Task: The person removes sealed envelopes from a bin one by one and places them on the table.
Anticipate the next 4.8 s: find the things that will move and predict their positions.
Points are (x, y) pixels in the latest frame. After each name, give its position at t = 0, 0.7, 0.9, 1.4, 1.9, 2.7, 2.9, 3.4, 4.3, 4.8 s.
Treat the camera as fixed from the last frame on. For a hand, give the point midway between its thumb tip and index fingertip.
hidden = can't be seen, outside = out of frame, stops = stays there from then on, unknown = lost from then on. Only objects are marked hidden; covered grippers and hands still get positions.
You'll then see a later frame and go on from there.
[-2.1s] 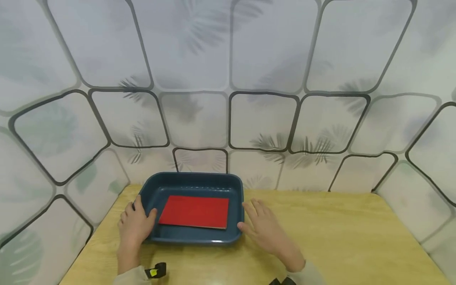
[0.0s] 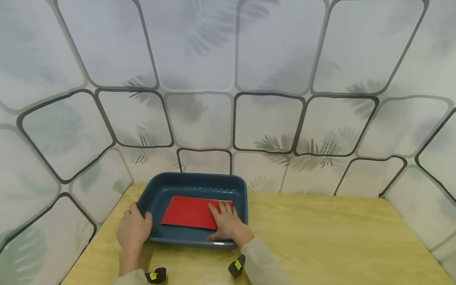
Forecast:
red envelope: (199, 213) (195, 215) (195, 215) (195, 214) (191, 210) (201, 192) (208, 187) (231, 188) (264, 202) (272, 205)
right hand: (208, 221) (209, 221) (209, 221) (208, 219) (206, 216) (218, 200) (225, 196) (248, 198) (277, 213) (289, 213)

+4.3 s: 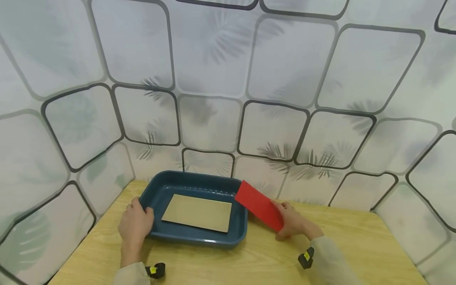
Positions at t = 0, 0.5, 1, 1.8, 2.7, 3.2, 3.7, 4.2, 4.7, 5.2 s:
red envelope: (262, 207) (270, 210) (274, 216) (271, 211) (272, 211) (275, 212) stops
right hand: (274, 218) (285, 220) (289, 221) (288, 219) (288, 217) (303, 221) (302, 217) (264, 205) (226, 216) (221, 223)

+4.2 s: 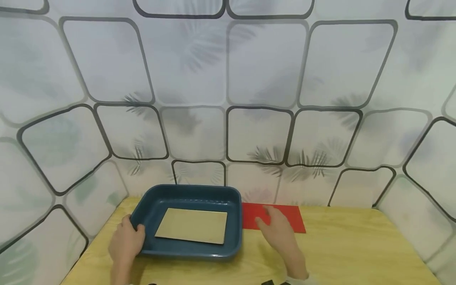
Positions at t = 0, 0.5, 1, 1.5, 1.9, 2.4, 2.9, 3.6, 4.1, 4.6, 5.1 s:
right hand: (258, 212) (219, 227) (215, 235) (215, 237) (213, 238) (210, 237) (211, 237) (212, 239) stops

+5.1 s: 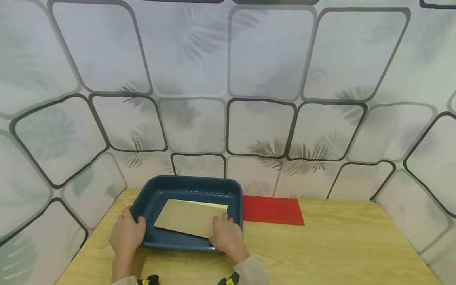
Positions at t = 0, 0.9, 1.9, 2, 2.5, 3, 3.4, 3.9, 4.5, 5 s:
right hand: (214, 231) (212, 232) (209, 231) (209, 231) (211, 228) (213, 227) (215, 222) (220, 212) (214, 214) (224, 206)

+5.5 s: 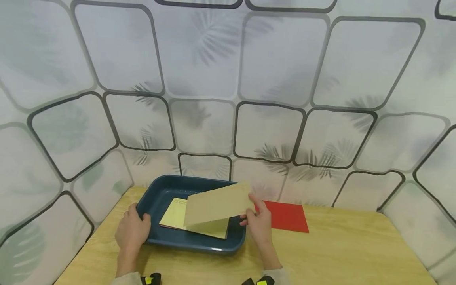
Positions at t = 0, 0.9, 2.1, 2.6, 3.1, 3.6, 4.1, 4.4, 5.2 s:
brown envelope: (219, 204) (249, 206) (277, 209) (281, 214) (275, 218) stops
right hand: (249, 201) (280, 212) (308, 218) (310, 220) (303, 223) stops

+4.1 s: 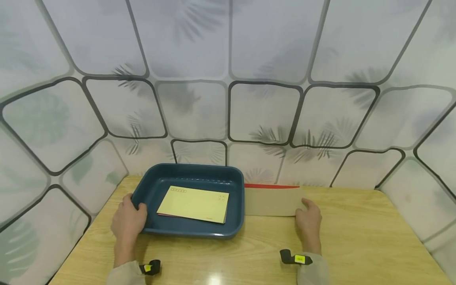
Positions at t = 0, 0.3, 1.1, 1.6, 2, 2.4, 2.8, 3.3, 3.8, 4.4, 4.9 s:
left hand: (134, 200) (134, 200) (135, 200) (134, 200) (131, 202) (126, 204) (125, 204) (126, 202) (128, 200) stops
right hand: (302, 205) (302, 206) (299, 206) (302, 206) (301, 208) (297, 203) (275, 196) (206, 201) (196, 204) (200, 209) (201, 212)

